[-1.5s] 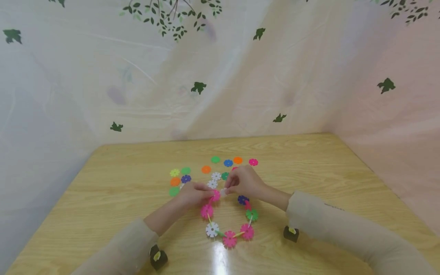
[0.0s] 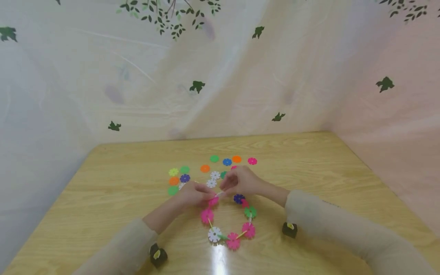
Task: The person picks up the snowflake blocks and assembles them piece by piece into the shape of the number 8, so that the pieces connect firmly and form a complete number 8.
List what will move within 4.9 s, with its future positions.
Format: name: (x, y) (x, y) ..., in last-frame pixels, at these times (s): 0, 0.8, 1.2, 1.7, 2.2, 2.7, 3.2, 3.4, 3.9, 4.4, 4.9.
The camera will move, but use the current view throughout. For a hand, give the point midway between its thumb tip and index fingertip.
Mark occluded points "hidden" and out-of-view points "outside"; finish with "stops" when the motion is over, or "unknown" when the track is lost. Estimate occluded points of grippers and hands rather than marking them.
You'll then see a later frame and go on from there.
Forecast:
multicolored snowflake block ring: (230, 219) (224, 220) (223, 220) (224, 219) stops
white snowflake block: (219, 194) (212, 195) (212, 196) (213, 194) (213, 193) (215, 194) (213, 192) stops
white snowflake block: (211, 183) (211, 185) (214, 187) (223, 187) (224, 191) (224, 194) (222, 191) stops
left hand: (215, 197) (207, 199) (207, 199) (208, 199) (209, 199) (211, 197) (209, 195) stops
right hand: (223, 191) (210, 183) (214, 186) (222, 186) (224, 189) (225, 192) (223, 188) stops

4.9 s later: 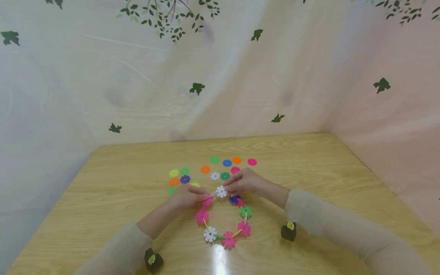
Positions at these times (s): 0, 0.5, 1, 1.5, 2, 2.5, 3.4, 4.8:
dark green snowflake block: (225, 176) (225, 176) (225, 176) (225, 176) (225, 177) (227, 179) (229, 188) (223, 192)
right hand: (226, 188) (229, 187) (232, 182) (233, 184) (228, 177) (227, 180) (232, 187) (227, 191)

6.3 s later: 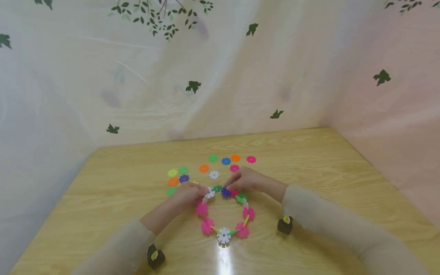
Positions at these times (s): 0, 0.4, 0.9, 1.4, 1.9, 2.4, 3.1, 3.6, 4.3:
multicolored snowflake block ring: (225, 214) (224, 214) (223, 214) (224, 214) (223, 216) (216, 221) (196, 192) (196, 193) (161, 192)
white snowflake block: (210, 192) (209, 193) (208, 193) (210, 193) (212, 192) (209, 194) (211, 171) (211, 174) (171, 172)
dark green snowflake block: (217, 189) (216, 190) (217, 189) (218, 191) (219, 191) (217, 194) (215, 176) (213, 181) hidden
left hand: (209, 193) (208, 194) (208, 193) (210, 193) (211, 192) (208, 192) (212, 182) (216, 188) (178, 186)
right hand: (227, 188) (228, 187) (228, 186) (229, 185) (228, 187) (227, 191) (224, 182) (221, 187) (201, 188)

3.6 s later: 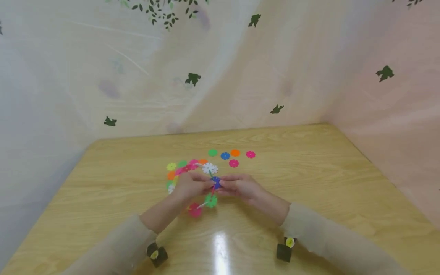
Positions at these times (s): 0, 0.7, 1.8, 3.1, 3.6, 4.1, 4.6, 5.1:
multicolored snowflake block ring: (195, 188) (159, 186) (162, 193) (173, 203) (173, 197) (173, 198) (167, 200) (158, 200)
white snowflake block: (210, 169) (169, 166) (178, 175) (189, 184) (190, 181) (188, 181) (180, 180) (173, 182)
dark green snowflake block: (212, 176) hidden (180, 181) (192, 192) (191, 189) (190, 190) hidden hidden
brown snowflake block: hidden (188, 189) (212, 191) (203, 189) (197, 190) (194, 190) (189, 186) (180, 186)
left hand: (215, 183) (177, 181) (181, 189) (192, 200) (190, 197) (190, 195) (183, 194) (174, 195)
right hand: (220, 183) (200, 183) (213, 192) (205, 187) (199, 187) (196, 187) (195, 178) (191, 180)

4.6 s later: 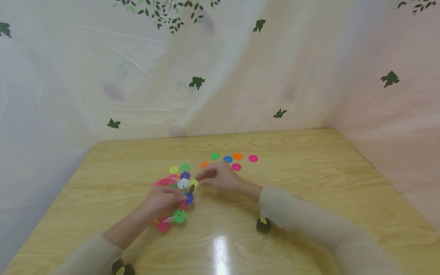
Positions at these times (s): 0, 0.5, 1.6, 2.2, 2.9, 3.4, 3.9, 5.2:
multicolored snowflake block ring: (170, 203) (161, 204) (167, 204) (171, 202) (165, 201) (169, 206) (153, 201) (162, 207)
white snowflake block: (183, 183) (176, 185) (183, 186) (188, 187) (185, 187) (184, 186) (165, 179) (176, 185)
dark green snowflake block: hidden hidden hidden hidden (185, 198) (177, 192) (169, 186) hidden
brown snowflake block: (192, 189) (183, 190) (192, 193) (193, 197) (191, 200) (193, 195) (174, 184) (185, 191)
yellow snowflake block: (194, 183) (192, 184) (202, 188) (202, 194) (197, 197) (197, 188) (177, 177) (189, 184)
white snowflake block: (184, 185) (184, 185) (184, 185) (184, 185) (184, 185) (184, 185) (184, 185) (205, 186)
left hand: (186, 198) (177, 199) (184, 201) (186, 202) (183, 202) (187, 201) (169, 192) (180, 200)
right hand: (198, 182) (194, 183) (203, 186) (201, 190) (197, 194) (200, 183) (186, 184) (202, 187)

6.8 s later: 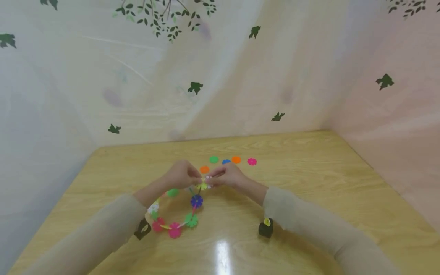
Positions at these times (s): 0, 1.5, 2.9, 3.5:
multicolored snowflake block ring: (175, 210) (178, 212) (197, 227) (196, 227)
white snowflake block: hidden (191, 188) (193, 200) (193, 201)
right hand: (207, 180) (208, 177) (213, 174) (214, 180)

